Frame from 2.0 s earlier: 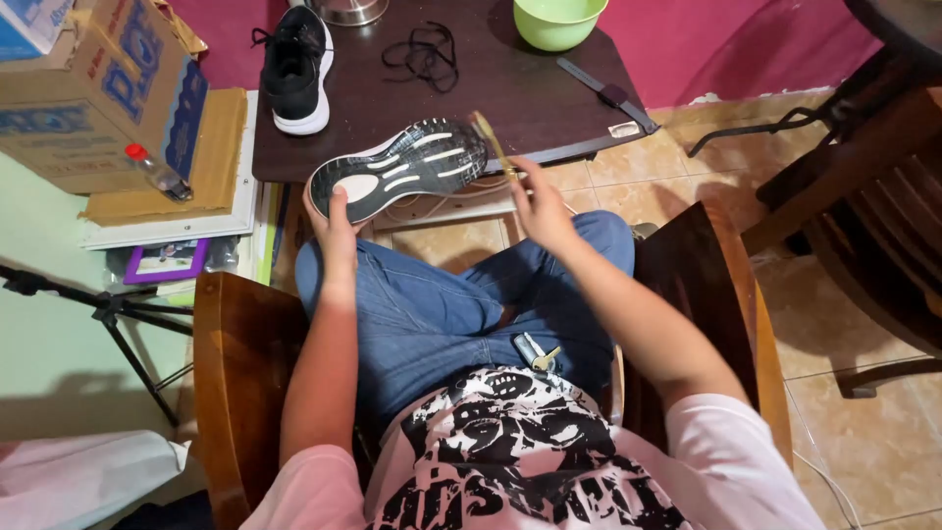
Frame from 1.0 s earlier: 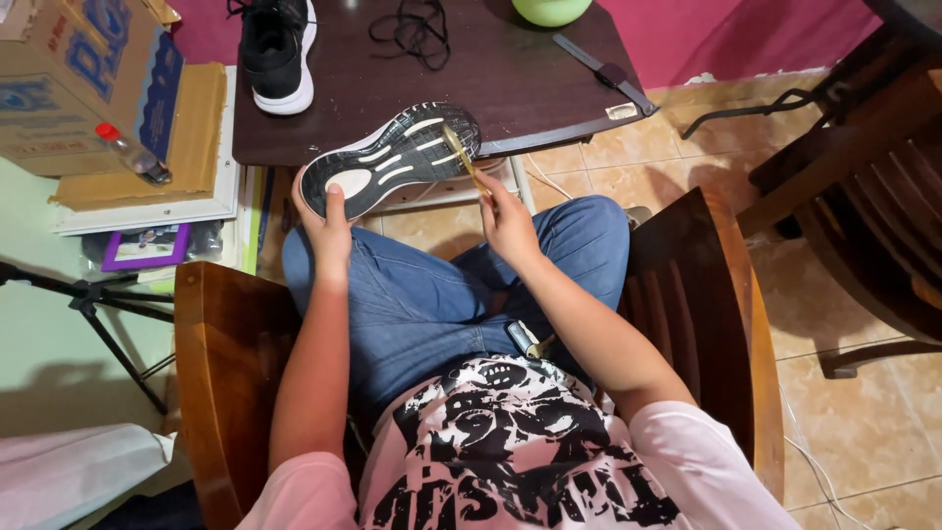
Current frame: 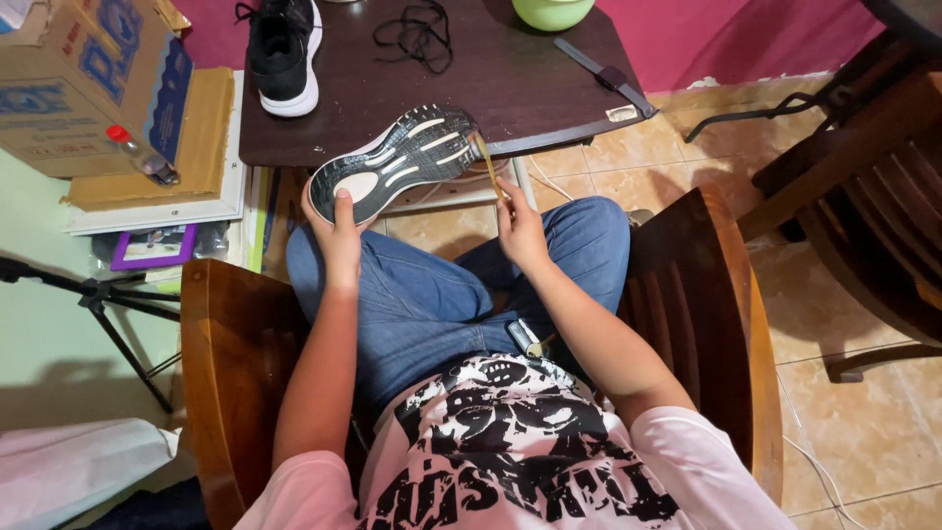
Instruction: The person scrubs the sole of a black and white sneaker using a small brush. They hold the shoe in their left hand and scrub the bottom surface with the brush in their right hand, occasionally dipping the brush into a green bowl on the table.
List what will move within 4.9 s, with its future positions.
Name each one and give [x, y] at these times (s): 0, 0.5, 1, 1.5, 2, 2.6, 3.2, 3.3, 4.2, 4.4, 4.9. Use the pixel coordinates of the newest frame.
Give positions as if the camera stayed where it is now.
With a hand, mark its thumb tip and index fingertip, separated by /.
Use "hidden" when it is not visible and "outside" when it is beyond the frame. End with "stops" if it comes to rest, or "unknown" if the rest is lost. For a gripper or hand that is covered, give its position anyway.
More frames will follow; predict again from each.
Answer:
small yellow brush: [489, 166] [486, 172] [484, 182] [475, 175] [480, 172] [467, 156] [467, 145] [475, 141] [471, 147] [473, 152] [464, 147]
left hand: [339, 188]/[306, 179] [340, 188]/[306, 181] [340, 189]/[309, 183] [348, 190]/[314, 183] [349, 191]/[314, 182] [352, 193]/[315, 180] [356, 194]/[316, 174] [361, 196]/[318, 176] stops
right hand: [501, 204]/[498, 179] [496, 211]/[494, 186] [494, 219]/[492, 195] [483, 209]/[482, 185] [488, 207]/[487, 183] [483, 196]/[473, 167] [482, 183]/[472, 154] [489, 183]/[482, 156] [489, 187]/[479, 159] [489, 194]/[480, 165] [478, 187]/[469, 160]

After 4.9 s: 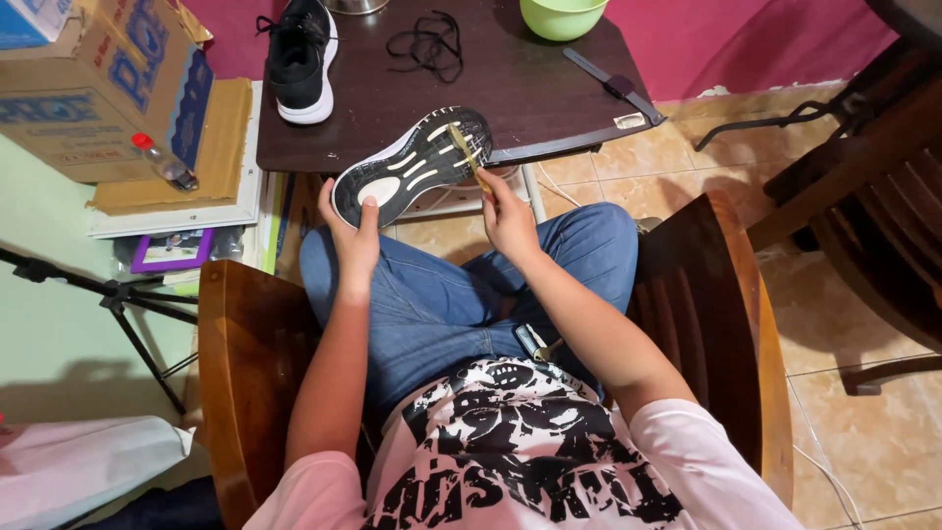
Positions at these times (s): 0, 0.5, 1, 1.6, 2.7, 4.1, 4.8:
small yellow brush: [469, 158] [473, 155] [476, 158] [501, 157] [506, 194] [493, 172] [512, 185]
right hand: [483, 197]/[475, 170] [492, 193]/[481, 168] [497, 196]/[486, 171] [509, 194]/[506, 166] [518, 221]/[516, 198] [513, 211]/[509, 190] [523, 225]/[522, 202]

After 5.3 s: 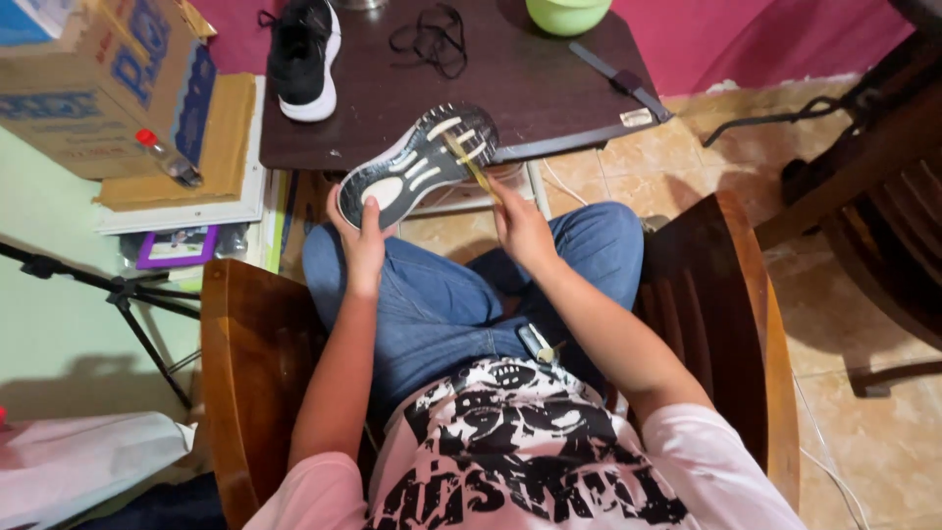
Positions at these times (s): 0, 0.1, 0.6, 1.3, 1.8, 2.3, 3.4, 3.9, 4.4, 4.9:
small yellow brush: [471, 165] [487, 187] [477, 174] [497, 195] [494, 199] [495, 198] [501, 166] [507, 165] [498, 149] [485, 137]
right hand: [494, 206]/[485, 179] [509, 226]/[502, 205] [504, 215]/[496, 192] [516, 231]/[511, 210] [513, 237]/[508, 215] [509, 234]/[506, 212] [510, 206]/[508, 184] [513, 205]/[512, 182] [513, 190]/[509, 168] [507, 179]/[500, 157]

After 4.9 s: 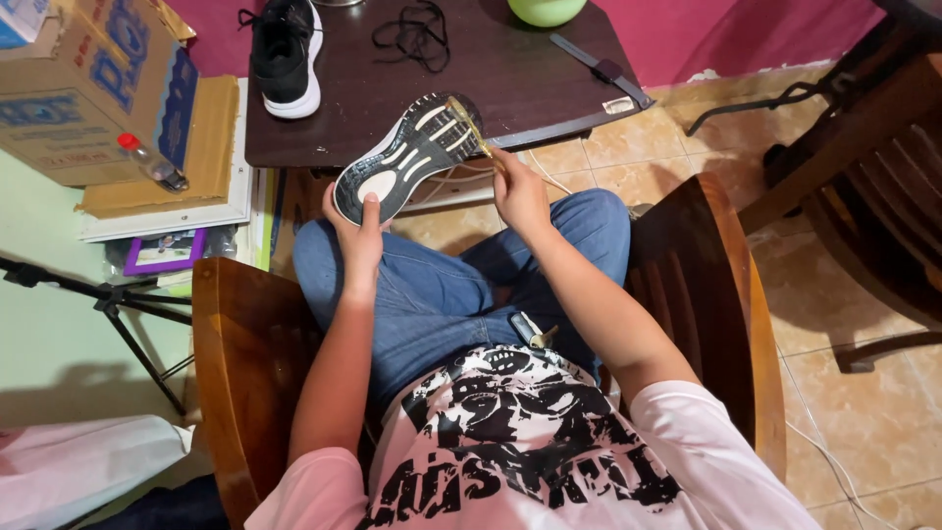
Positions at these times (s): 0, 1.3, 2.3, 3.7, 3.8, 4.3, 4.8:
small yellow brush: [473, 131] [480, 172] [442, 145] [480, 188] [487, 177] [457, 167] [469, 174]
right hand: [495, 172]/[487, 150] [494, 208]/[490, 184] [474, 188]/[464, 164] [501, 225]/[495, 203] [508, 216]/[503, 194] [480, 210]/[473, 188] [492, 213]/[485, 189]

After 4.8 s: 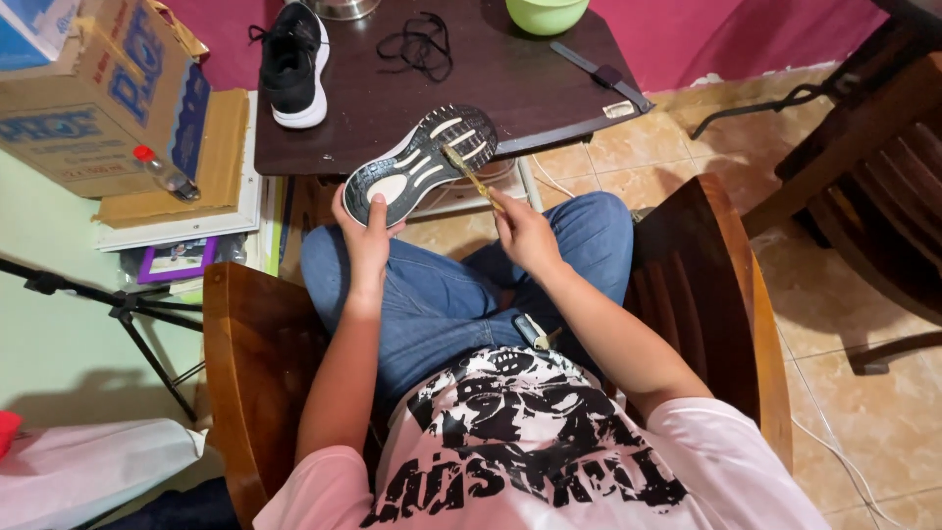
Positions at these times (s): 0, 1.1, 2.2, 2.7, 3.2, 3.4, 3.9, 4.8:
small yellow brush: [471, 177] [502, 166] [484, 178] [485, 196] [472, 168] [483, 179] [484, 188] [488, 175]
right hand: [494, 214]/[487, 191] [517, 207]/[515, 184] [505, 214]/[499, 193] [508, 230]/[500, 210] [496, 209]/[488, 188] [505, 220]/[497, 201] [502, 224]/[496, 205] [500, 216]/[497, 196]

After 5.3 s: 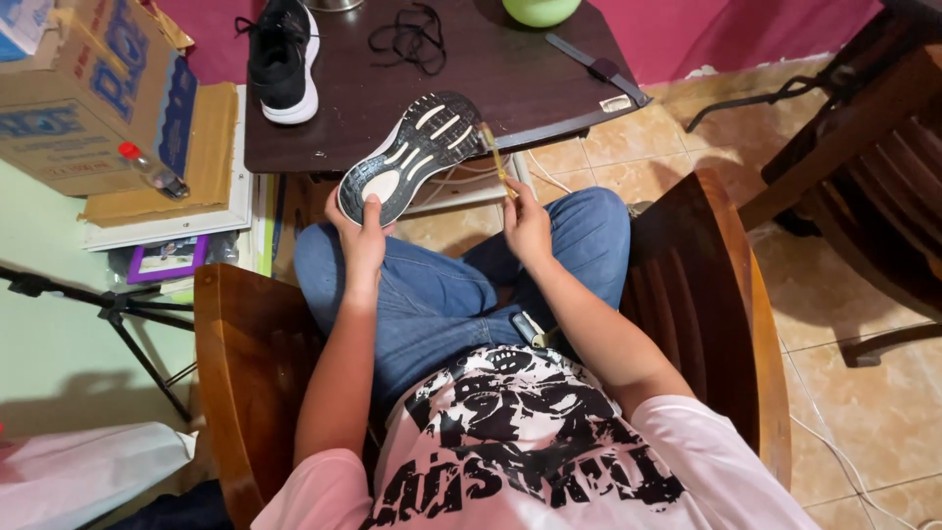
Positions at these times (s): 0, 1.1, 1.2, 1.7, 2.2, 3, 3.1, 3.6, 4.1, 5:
black and white sneaker: [409, 156] [408, 157] [409, 158] [410, 159] [409, 158] [412, 155] [414, 153] [421, 147] [423, 113] [443, 23]
small yellow brush: [496, 158] [487, 157] [482, 161] [468, 168] [470, 170] [592, 51] [649, 45] [657, 46] [634, 46] [633, 3]
left hand: [372, 194]/[337, 187] [373, 195]/[337, 188] [373, 195]/[337, 189] [375, 196]/[337, 188] [372, 196]/[336, 188] [379, 197]/[343, 187] [381, 194]/[345, 185] [391, 185]/[346, 166] [398, 141]/[356, 91] [419, 89]/[389, 39]
right hand: [507, 201]/[504, 181] [499, 199]/[497, 178] [494, 203]/[491, 182] [490, 212]/[482, 190] [490, 210]/[482, 190] [605, 109]/[599, 76] [655, 90]/[652, 74] [681, 72]/[673, 56] [658, 78]/[650, 57] [650, 27]/[652, 26]

